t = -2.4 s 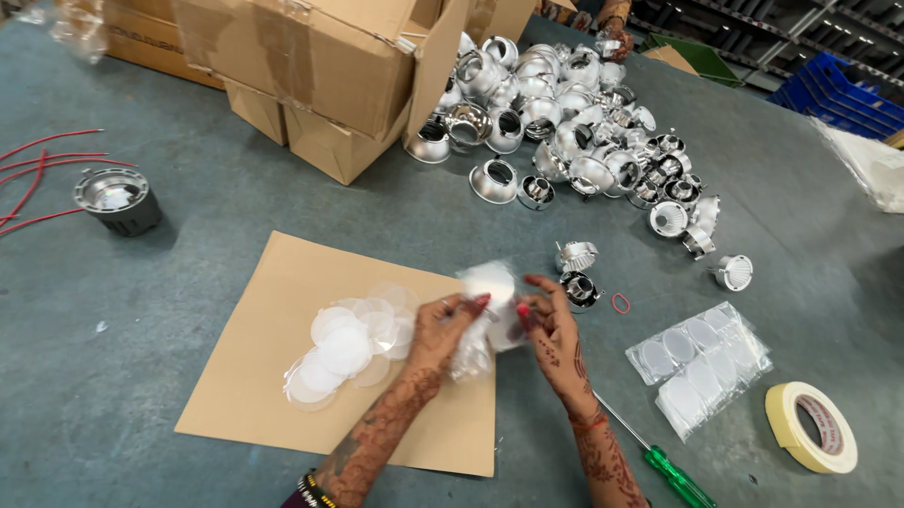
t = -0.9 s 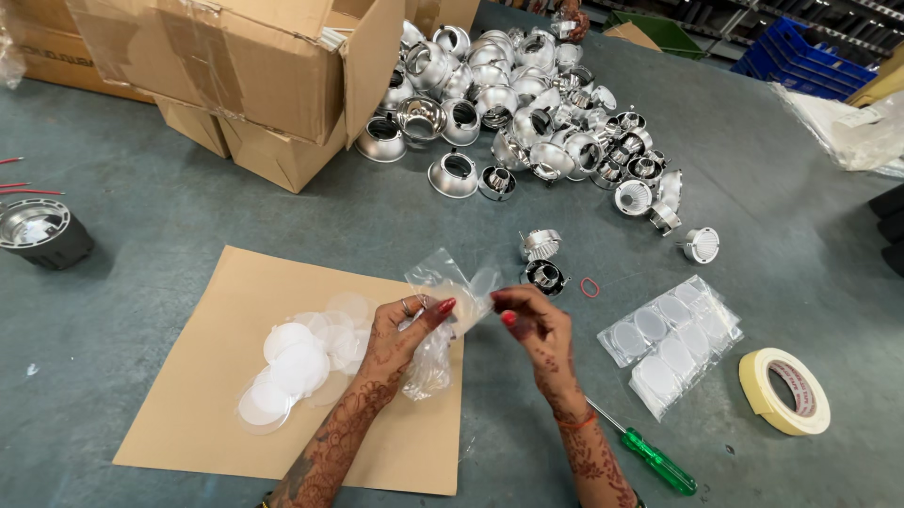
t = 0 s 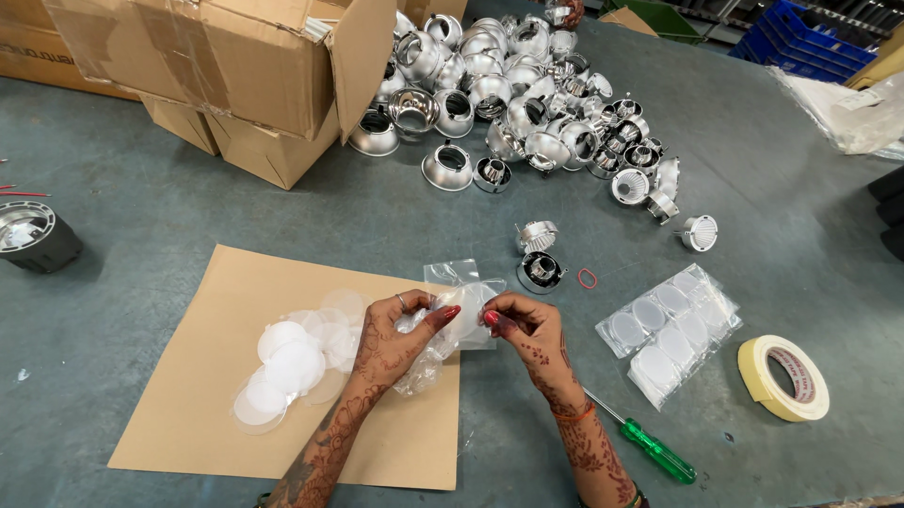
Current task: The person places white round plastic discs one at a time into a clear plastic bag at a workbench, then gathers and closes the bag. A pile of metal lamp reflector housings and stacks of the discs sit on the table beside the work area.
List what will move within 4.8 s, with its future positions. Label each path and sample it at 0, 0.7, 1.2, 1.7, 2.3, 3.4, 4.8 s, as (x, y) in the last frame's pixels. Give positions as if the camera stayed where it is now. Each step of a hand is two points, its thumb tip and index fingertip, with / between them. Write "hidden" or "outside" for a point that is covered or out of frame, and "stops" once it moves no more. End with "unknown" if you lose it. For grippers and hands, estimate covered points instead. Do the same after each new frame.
clear plastic disc sleeve: (455, 310) (458, 313) (459, 322) (458, 321) (415, 289) (465, 344) (463, 346)
left hand: (450, 314)/(443, 315) (446, 316)/(449, 316) (449, 309)/(433, 309) (448, 312)/(432, 316) (394, 287)/(404, 283) (439, 309)/(441, 304) (445, 333)/(446, 329)
right hand: (493, 318)/(486, 317) (493, 319)/(482, 319) (489, 311)/(492, 308) (492, 316)/(491, 311) (489, 312)/(507, 263) (479, 320)/(470, 310) (486, 326)/(468, 307)

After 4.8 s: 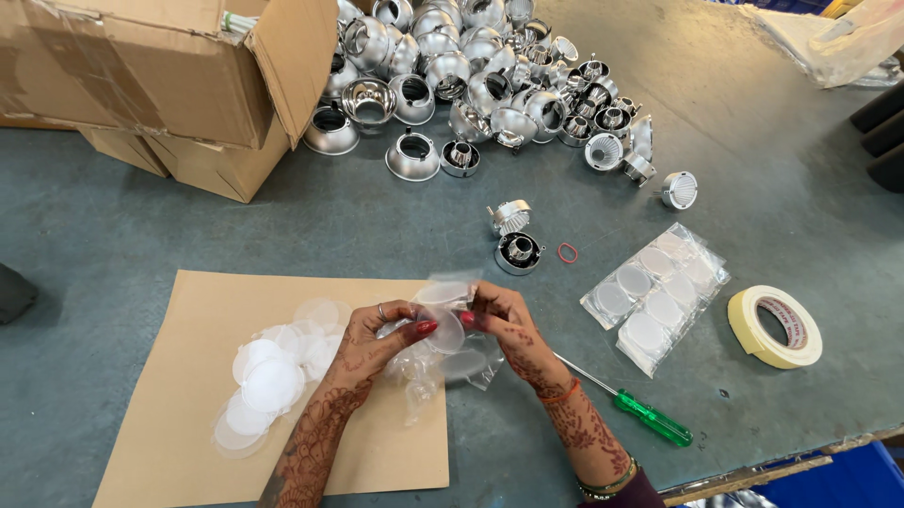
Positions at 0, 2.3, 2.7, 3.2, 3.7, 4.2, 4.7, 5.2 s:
clear plastic disc sleeve: (446, 339) (397, 283) (422, 319) (391, 302) (433, 325) (445, 343) (422, 335) (416, 331)
right hand: (466, 316)/(447, 299) (419, 323)/(410, 312) (474, 299)/(473, 303) (439, 326)/(454, 339) (463, 308)/(475, 329) (491, 303)/(499, 310) (457, 318)/(472, 323) (469, 320)/(479, 324)

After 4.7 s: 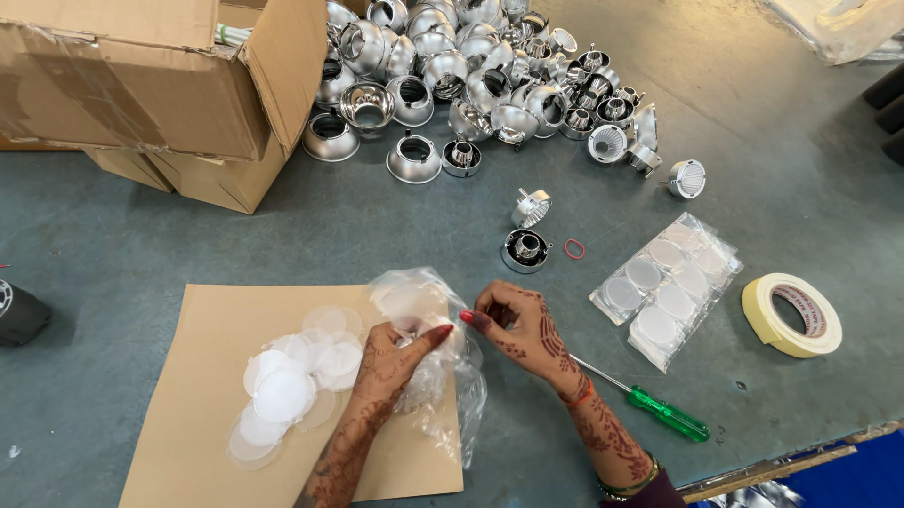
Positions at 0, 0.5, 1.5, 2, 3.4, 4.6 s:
clear plastic disc sleeve: (431, 339) (424, 335) (438, 357) (422, 348) stops
left hand: (444, 330)/(431, 336) (439, 325)/(424, 326) (422, 311)/(434, 334) (404, 300)/(412, 334) (444, 356)/(443, 350) (427, 325)/(431, 342)
right hand: (465, 320)/(480, 324) (477, 322)/(487, 325) (449, 351)/(453, 310) (455, 356)/(465, 340) (449, 351)/(439, 316) (464, 329)/(460, 309)

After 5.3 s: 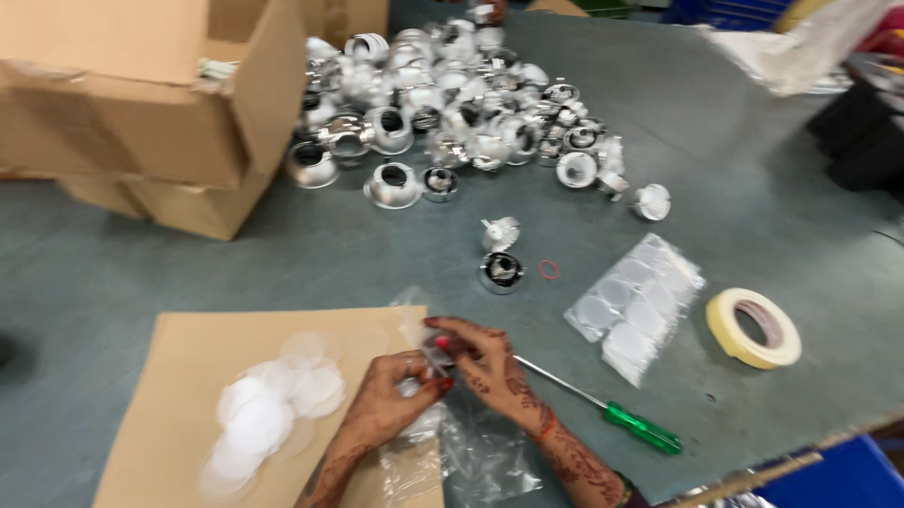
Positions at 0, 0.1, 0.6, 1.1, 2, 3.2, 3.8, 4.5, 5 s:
clear plastic disc sleeve: (438, 416) (444, 424) (389, 324) (426, 417) (436, 442) (467, 396) (404, 359) (411, 331) (352, 359)
white round plastic disc: (444, 349) (436, 354) (424, 340) (435, 350) (436, 348) (330, 394) hidden hidden hidden
left hand: (439, 386)/(422, 392) (426, 388)/(418, 388) (412, 366)/(411, 367) (422, 366)/(412, 379) (435, 399)/(419, 403) (462, 356)/(451, 333) (398, 317)/(379, 285) (349, 338)/(393, 308) (341, 332)/(374, 326)
right hand: (454, 357)/(430, 318) (448, 369)/(419, 327) (427, 350)/(421, 319) (443, 361)/(429, 327) (448, 357)/(425, 320) (349, 381)/(315, 367) (390, 403)/(401, 310) (454, 296)/(434, 309) (362, 387)/(352, 368)

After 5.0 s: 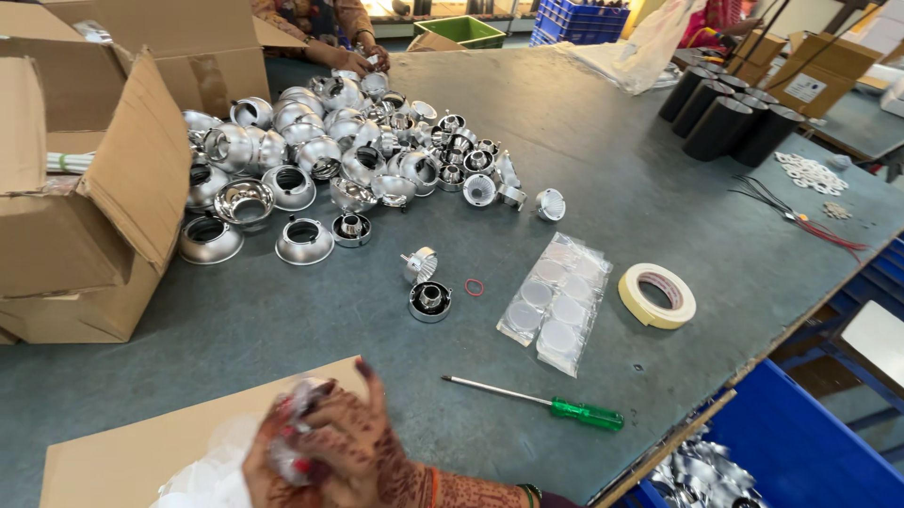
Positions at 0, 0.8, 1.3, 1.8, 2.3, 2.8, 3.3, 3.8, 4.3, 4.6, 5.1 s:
clear plastic disc sleeve: (294, 430) (345, 470) (376, 420) (354, 436) (321, 430) (335, 440) (384, 427) (350, 419) (354, 425) (333, 429) (346, 426)
clear plastic disc sleeve: (538, 289) (538, 289) (538, 289) (538, 289) (538, 289) (540, 286) (424, 376) (388, 410) (389, 402) (398, 395) (408, 401)
left hand: (278, 405)/(314, 388) (253, 418)/(328, 352) (305, 411)/(357, 371) (346, 401)/(361, 374) (319, 402)/(326, 377) (315, 399)/(351, 413) (424, 418)/(391, 387) (400, 402)/(353, 375) (402, 414)/(350, 367) (378, 400)/(341, 372) (364, 408)/(355, 391)
right hand: (308, 458)/(292, 441) (321, 447)/(322, 433) (367, 375)/(342, 373) (354, 398)/(337, 357) (419, 329)/(419, 309) (517, 336)/(516, 325) (422, 341)/(419, 342) (383, 385)/(379, 379) (388, 399)/(385, 401) (391, 383)/(391, 384) (381, 405)/(382, 395)

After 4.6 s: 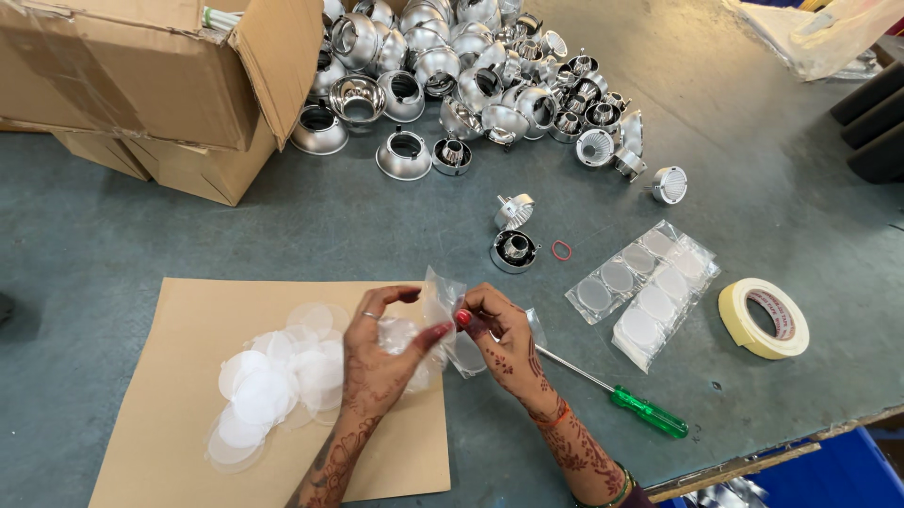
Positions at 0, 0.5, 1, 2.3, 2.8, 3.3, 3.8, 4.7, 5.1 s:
clear plastic disc sleeve: (400, 343) (412, 344) (408, 357) (427, 355) (410, 354) (412, 359) (409, 361) (416, 365) (418, 366)
clear plastic disc sleeve: (466, 332) (475, 341) (458, 337) (452, 324) (452, 312) (452, 328) (455, 330) (459, 337) (452, 339)
left hand: (447, 330)/(418, 293) (432, 333)/(427, 315) (427, 322)/(428, 319) (452, 333)/(429, 323) (425, 316)/(413, 314) (413, 312)/(416, 315) (419, 315)/(412, 312) (419, 316)/(420, 323) (422, 317)/(424, 324)
right hand: (460, 319)/(460, 320) (447, 336)/(451, 327) (467, 319)/(462, 310) (450, 327)/(454, 320) (467, 312)/(475, 311) (462, 318)/(468, 319) (469, 315)/(472, 287) (466, 306)/(467, 281) (456, 323)/(444, 299)

